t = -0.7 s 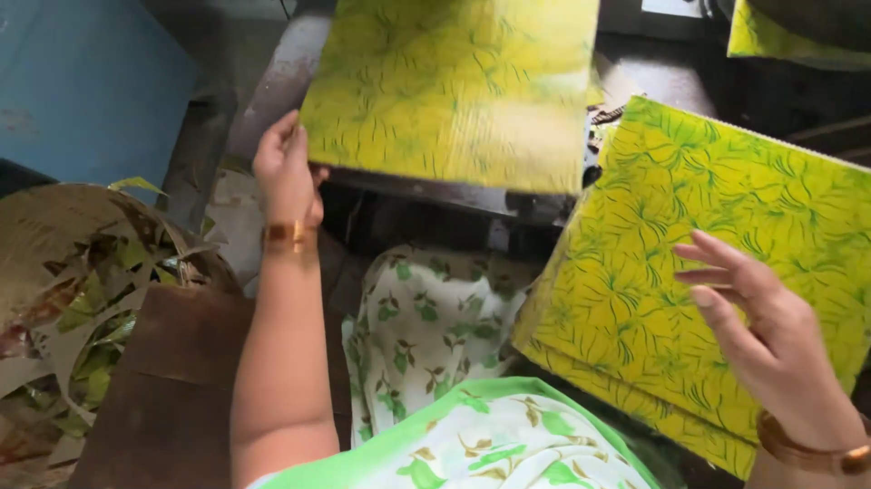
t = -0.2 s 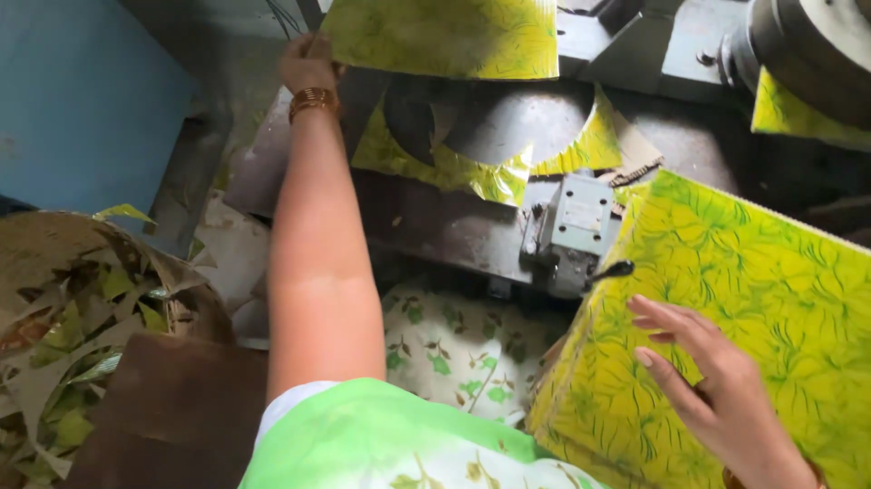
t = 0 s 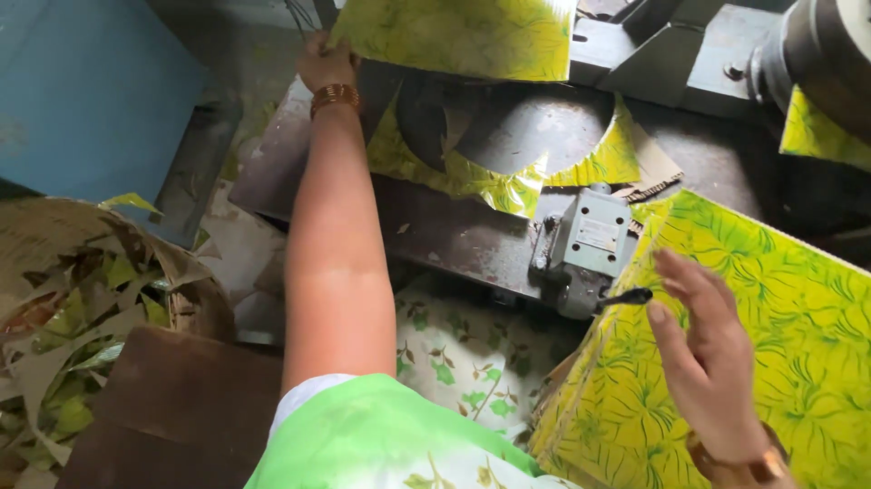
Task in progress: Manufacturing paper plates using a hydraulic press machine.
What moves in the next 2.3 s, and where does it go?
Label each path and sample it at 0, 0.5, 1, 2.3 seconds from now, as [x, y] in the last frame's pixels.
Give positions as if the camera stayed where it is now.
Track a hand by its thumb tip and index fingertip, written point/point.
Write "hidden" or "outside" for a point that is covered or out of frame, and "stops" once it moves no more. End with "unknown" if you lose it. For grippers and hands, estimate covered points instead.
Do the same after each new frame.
yellow-green leaf-patterned paper sheet: [457, 27] [460, 28] [460, 33] [463, 68]
hydraulic valve lever with black knob: [627, 297] [600, 312] [602, 311] hidden
left hand: [345, 32]/[326, 27] [348, 24]/[337, 16] [340, 25]/[327, 17] [446, 215]/[438, 230]
right hand: [637, 313]/[645, 266] [592, 336]/[576, 325] [597, 340]/[583, 330] [568, 334]/[551, 334]

